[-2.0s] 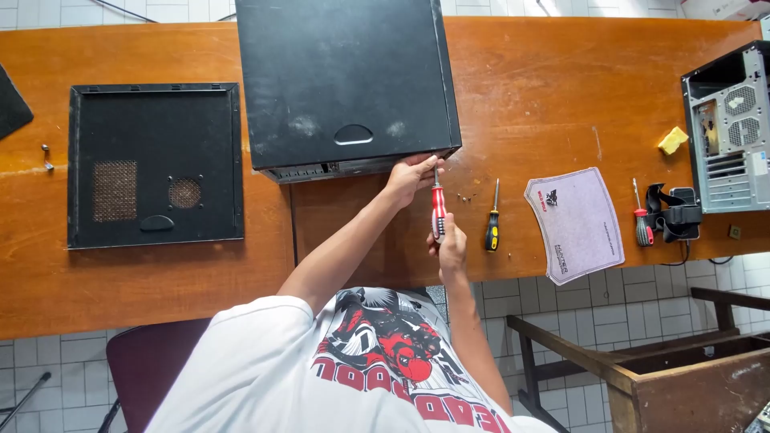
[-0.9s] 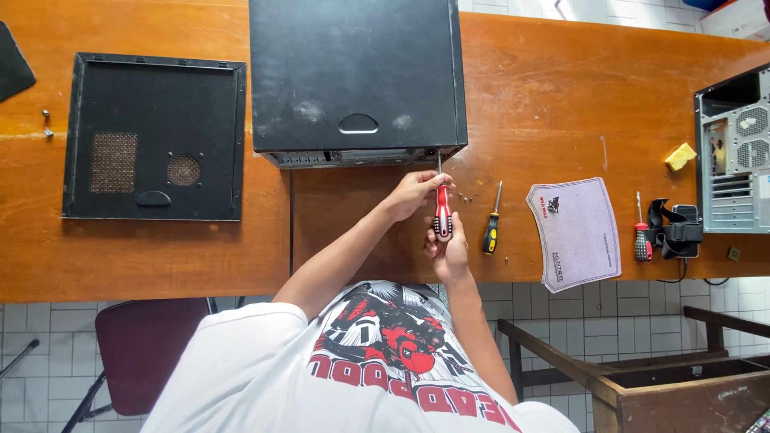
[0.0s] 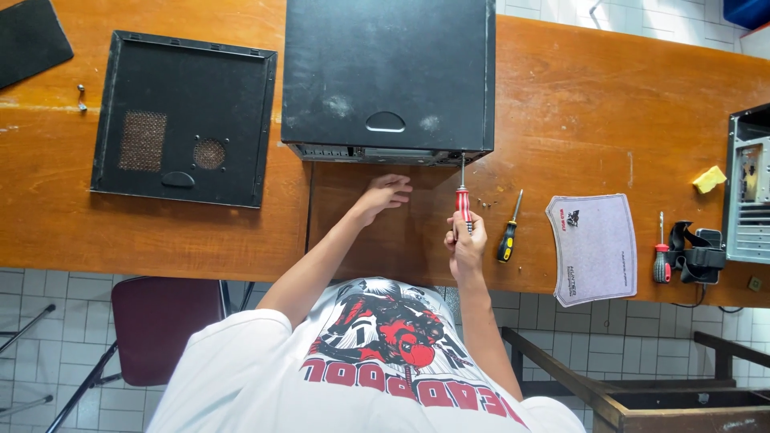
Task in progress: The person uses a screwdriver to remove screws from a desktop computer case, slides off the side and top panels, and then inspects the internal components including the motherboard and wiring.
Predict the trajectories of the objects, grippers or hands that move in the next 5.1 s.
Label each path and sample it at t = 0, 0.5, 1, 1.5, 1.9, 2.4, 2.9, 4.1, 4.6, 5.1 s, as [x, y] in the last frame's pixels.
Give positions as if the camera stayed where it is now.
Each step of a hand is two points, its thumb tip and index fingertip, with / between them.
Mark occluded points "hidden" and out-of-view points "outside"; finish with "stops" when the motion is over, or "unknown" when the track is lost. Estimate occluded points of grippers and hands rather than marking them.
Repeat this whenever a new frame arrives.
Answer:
red and white flag-pattern screwdriver: [463, 207] [459, 207] [456, 211] [458, 210] [459, 209] [453, 218] [444, 236] [367, 243] stops
left hand: [404, 180]/[407, 178] [344, 205]/[351, 204] [341, 203]/[349, 205] [341, 204]/[349, 204] [341, 203]/[349, 204] [331, 221]/[338, 220] [317, 228]/[322, 225] [378, 230]/[375, 224] stops
right hand: [458, 212]/[462, 213] [454, 205]/[458, 210] [462, 203]/[449, 208] [454, 202]/[459, 209] [458, 201]/[459, 210] [449, 214]/[454, 219] [444, 232]/[444, 231] [481, 204]/[490, 197] [475, 199]/[484, 199] [512, 196]/[511, 192]

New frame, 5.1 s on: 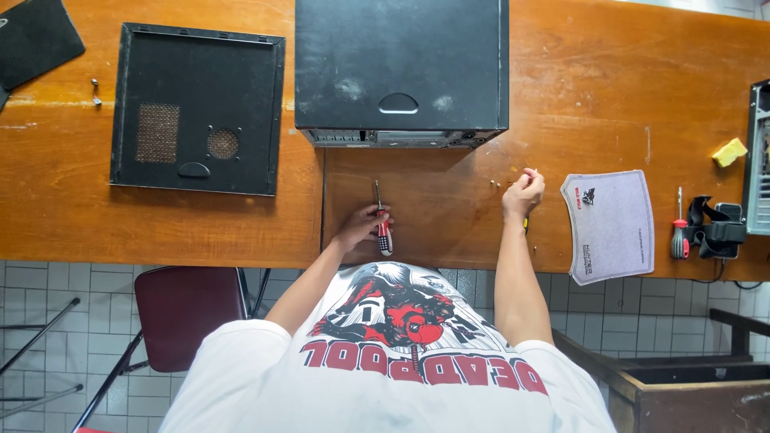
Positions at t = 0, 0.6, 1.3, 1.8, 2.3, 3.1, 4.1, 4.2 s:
red and white flag-pattern screwdriver: [383, 225] [385, 225] [385, 225] [384, 217] [373, 219] [346, 233] [328, 204] [332, 206]
small metal screw: [527, 172] [522, 182] hidden hidden [400, 193] [368, 193] [321, 155] [325, 157]
left hand: [392, 214]/[390, 206] [395, 212]/[390, 205] [396, 213]/[391, 205] [398, 213]/[403, 209] [386, 216]/[390, 220] [356, 216]/[364, 211] [326, 189]/[322, 179] [329, 189]/[323, 182]
right hand: [528, 174]/[527, 170] [520, 184]/[520, 176] [524, 188]/[526, 184] [465, 181]/[460, 182] [401, 189]/[398, 184] [367, 190]/[363, 187] [316, 144]/[335, 145] [319, 144]/[337, 147]

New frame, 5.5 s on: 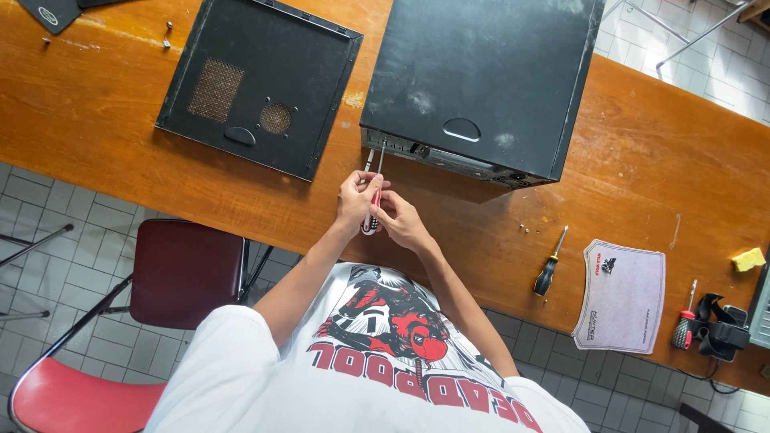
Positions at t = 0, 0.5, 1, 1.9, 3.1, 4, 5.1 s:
left hand: [381, 175]/[378, 176] [376, 114]/[370, 109] stops
right hand: [369, 205]/[370, 195] [370, 214]/[374, 203] [367, 208]/[370, 198] [364, 201]/[367, 193] [365, 202]/[369, 193] [367, 202]/[370, 193] [376, 181]/[355, 184]

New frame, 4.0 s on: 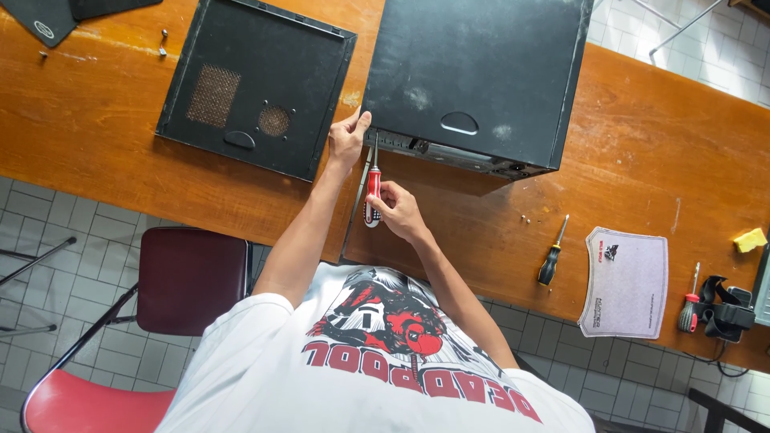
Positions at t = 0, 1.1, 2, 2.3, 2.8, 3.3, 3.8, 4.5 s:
right hand: [367, 197]/[369, 188] [375, 176]/[354, 180] [375, 174]/[356, 181] [360, 179]/[365, 186] [361, 179]/[368, 187] [360, 180]/[365, 186] [377, 172]/[367, 185] [366, 178]/[367, 188]

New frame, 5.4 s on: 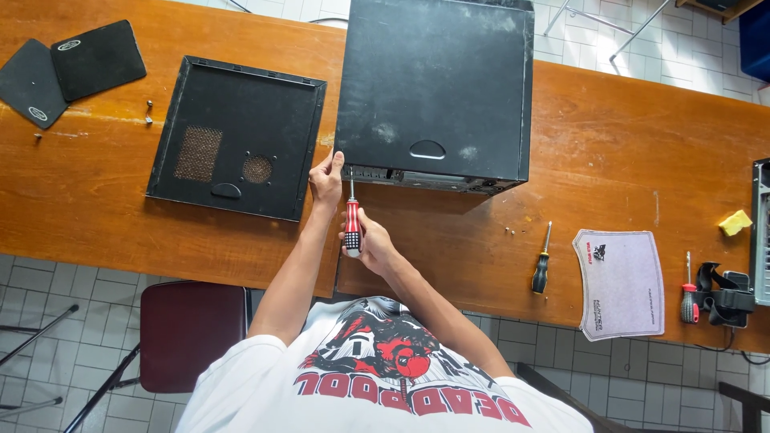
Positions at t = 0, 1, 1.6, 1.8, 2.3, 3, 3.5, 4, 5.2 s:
red and white flag-pattern screwdriver: [351, 221] [351, 221] [355, 221] [357, 222] [357, 221] [352, 221] [351, 222] [351, 220] [492, 269]
left hand: [340, 151]/[337, 146] [341, 151]/[338, 146] [341, 150]/[339, 145] [342, 150]/[339, 145] [341, 150]/[337, 145] [341, 149]/[337, 143] [341, 151]/[336, 146] [340, 150]/[336, 145] [356, 164]/[341, 146]
right hand: [358, 206]/[343, 215] [353, 209]/[346, 217] [359, 207]/[344, 216] [357, 206]/[346, 214] [362, 204]/[345, 212] [346, 210]/[348, 217] [347, 204]/[347, 212] [350, 204]/[344, 209] [486, 273]/[493, 265]

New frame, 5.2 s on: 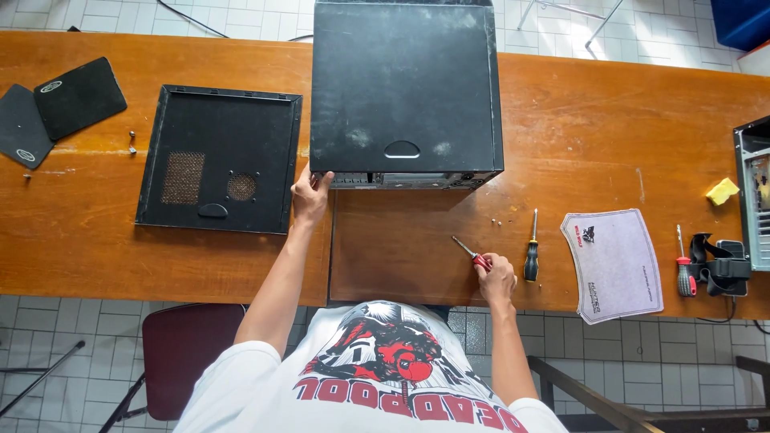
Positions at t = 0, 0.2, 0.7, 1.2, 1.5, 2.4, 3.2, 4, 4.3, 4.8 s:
black desktop computer case: [405, 91] [405, 91] [405, 91] [402, 89] [403, 88] [400, 72] [430, 99] [429, 106] [411, 94] [398, 89]
left hand: [333, 172]/[318, 156] [333, 173]/[316, 156] [317, 165]/[315, 161] [311, 123]/[317, 134] [311, 118]/[321, 140] [306, 124]/[320, 140] [325, 154]/[329, 162] [355, 161]/[355, 137] [342, 150]/[348, 129] [339, 148]/[366, 150]
right hand: [477, 267]/[483, 258] [477, 265]/[484, 256] [481, 243]/[489, 246] [500, 170]/[493, 171] [484, 174]/[482, 170] [493, 126]/[482, 138] [538, 154]/[526, 180] [502, 158]/[504, 164] [469, 151]/[472, 154] [446, 149]/[441, 141]

